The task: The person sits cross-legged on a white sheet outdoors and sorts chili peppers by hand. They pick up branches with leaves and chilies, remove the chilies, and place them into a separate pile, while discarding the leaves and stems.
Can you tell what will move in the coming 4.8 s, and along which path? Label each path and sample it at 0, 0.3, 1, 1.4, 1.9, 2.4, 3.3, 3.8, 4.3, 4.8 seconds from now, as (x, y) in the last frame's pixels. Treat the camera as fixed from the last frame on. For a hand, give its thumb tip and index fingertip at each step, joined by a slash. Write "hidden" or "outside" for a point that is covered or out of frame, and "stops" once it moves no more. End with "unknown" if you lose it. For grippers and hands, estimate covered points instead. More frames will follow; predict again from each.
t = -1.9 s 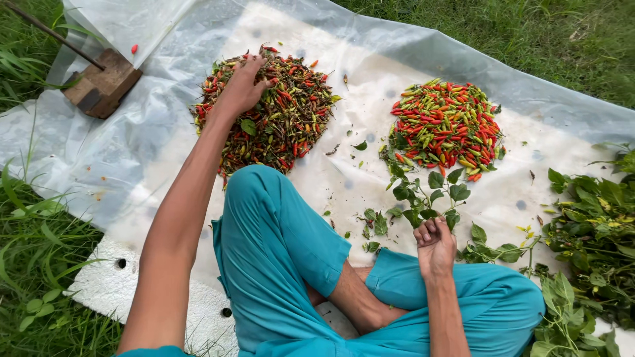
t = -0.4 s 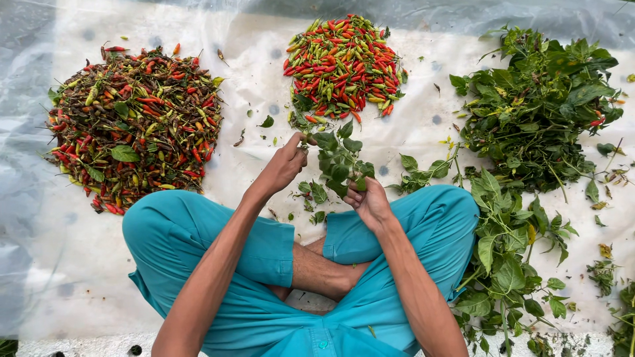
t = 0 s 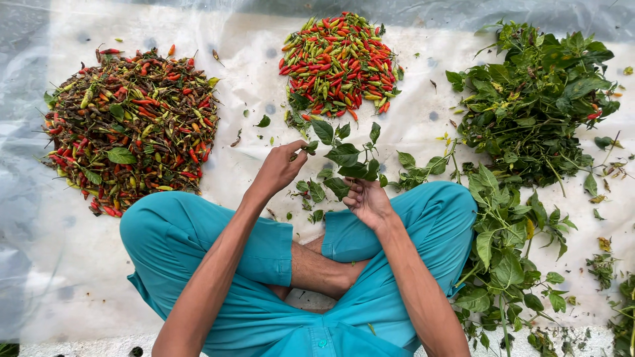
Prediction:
chili sprig with broad dark leaves: (347, 157) (355, 155) (396, 147) (406, 153) (397, 156) (380, 157) (362, 162) stops
left hand: (305, 153)/(311, 156) (311, 157)/(306, 148) (306, 150)/(300, 161) (331, 94)/(334, 94) (310, 153)/(313, 158) (306, 189)/(300, 186) (311, 203)/(318, 198) (306, 203)/(299, 194) (291, 182)/(299, 183) (275, 209)/(262, 216)
right hand: (356, 177)/(353, 177) (359, 176)/(356, 176) (400, 163)/(396, 172) (410, 171)/(403, 180) (403, 172)/(398, 182) (392, 163)/(381, 174) (372, 164)/(369, 180) stops

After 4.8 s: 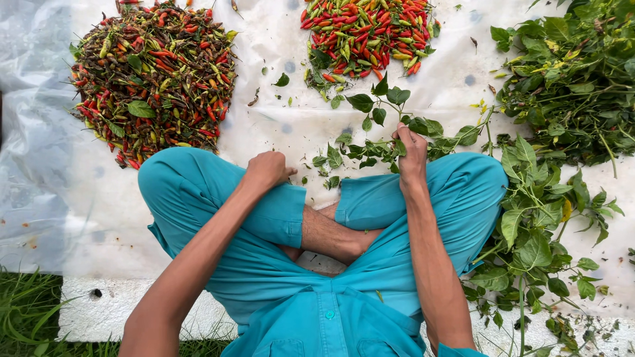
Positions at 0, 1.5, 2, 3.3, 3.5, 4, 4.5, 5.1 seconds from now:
chili sprig with broad dark leaves: (389, 121) (417, 121) (429, 120) (431, 122) (431, 122) (433, 120) (432, 123) (434, 126)
left hand: (292, 170)/(279, 176) (347, 147)/(340, 143) (342, 125)/(336, 137) (325, 97)/(320, 100) (318, 94)/(321, 87) (326, 80)/(322, 83) (270, 58)/(271, 80) (312, 91)/(308, 86)
right hand: (400, 122)/(392, 141) (427, 128)/(421, 123) (444, 130)/(433, 137) (440, 134)/(433, 138) (441, 134)/(433, 139) (446, 137)/(434, 137) (445, 136)/(432, 135) (447, 152)/(436, 147)

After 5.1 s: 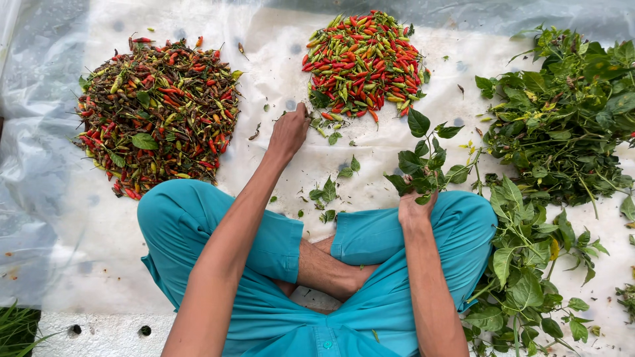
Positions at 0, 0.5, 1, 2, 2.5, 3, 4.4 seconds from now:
chili sprig with broad dark leaves: (423, 159) (421, 157) (424, 149) (423, 157) (420, 158) (421, 160) (318, 194)
left hand: (308, 122)/(304, 117) (260, 91)/(263, 96) (116, 66)/(116, 62) (313, 189)/(318, 183) (316, 207)/(321, 202) (315, 184)/(320, 183) (167, 110)/(161, 103)
right hand: (435, 183)/(425, 178) (431, 160)/(424, 171) (427, 165)/(424, 166) (431, 166)/(423, 171) (437, 174)/(422, 171) (429, 166)/(417, 169) (316, 197)/(320, 174)

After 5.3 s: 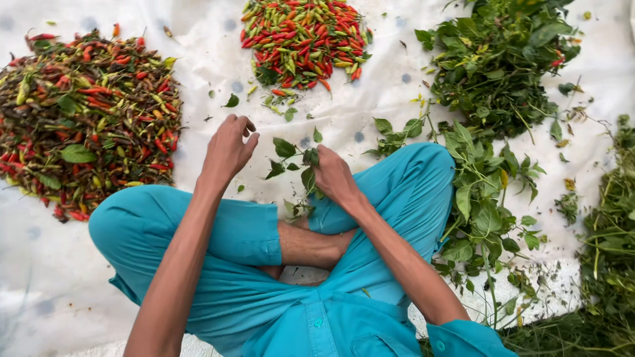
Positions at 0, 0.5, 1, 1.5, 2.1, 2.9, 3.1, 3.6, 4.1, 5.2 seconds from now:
chili sprig with broad dark leaves: (301, 169) (499, 146) (462, 141) hidden hidden hidden hidden hidden hidden hidden
bunch of leafy chili branches: hidden hidden hidden hidden (493, 60) (484, 56) (482, 54) (419, 74) (284, 142) (310, 161)
left hand: (256, 138)/(251, 135) (299, 153)/(296, 150) (329, 146)/(318, 137) (315, 148)/(309, 141) (315, 149)/(311, 147) (305, 151)/(301, 145) (304, 151)/(300, 145) (298, 147)/(291, 142) (229, 104)/(234, 100) (298, 145)/(297, 148)
right hand: (311, 164)/(316, 163) (503, 150)/(497, 169) (434, 194)/(448, 166) (479, 225)/(497, 198) (521, 73)/(528, 73) (484, 88)/(480, 81) (500, 90)/(489, 79) (446, 102)/(427, 107) (326, 148)/(312, 153) (357, 126)/(351, 124)

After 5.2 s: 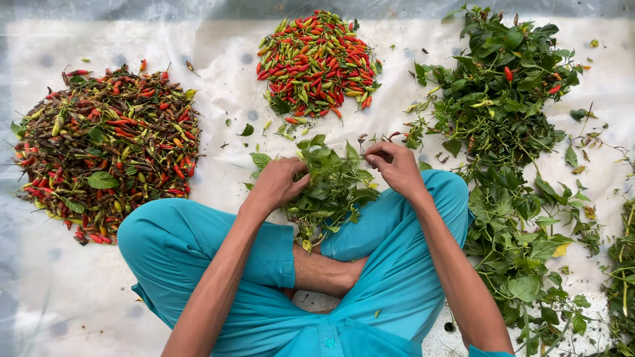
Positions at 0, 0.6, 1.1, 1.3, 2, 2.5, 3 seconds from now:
thin leafy chili branch: hidden (325, 108) (291, 102) (296, 106) (295, 117) (302, 111) (300, 118)
left hand: (311, 173)/(310, 175) (281, 136)/(284, 145) (284, 126)/(276, 108) (289, 128)/(292, 127) (289, 142)/(300, 146) (293, 142)/(298, 144) (275, 131)/(282, 137)
right hand: (368, 155)/(363, 153) (371, 142)/(365, 138) (341, 140)/(337, 137) (337, 143)/(333, 141) (334, 157)/(331, 160) (331, 162)/(325, 169) (338, 160)/(331, 159)

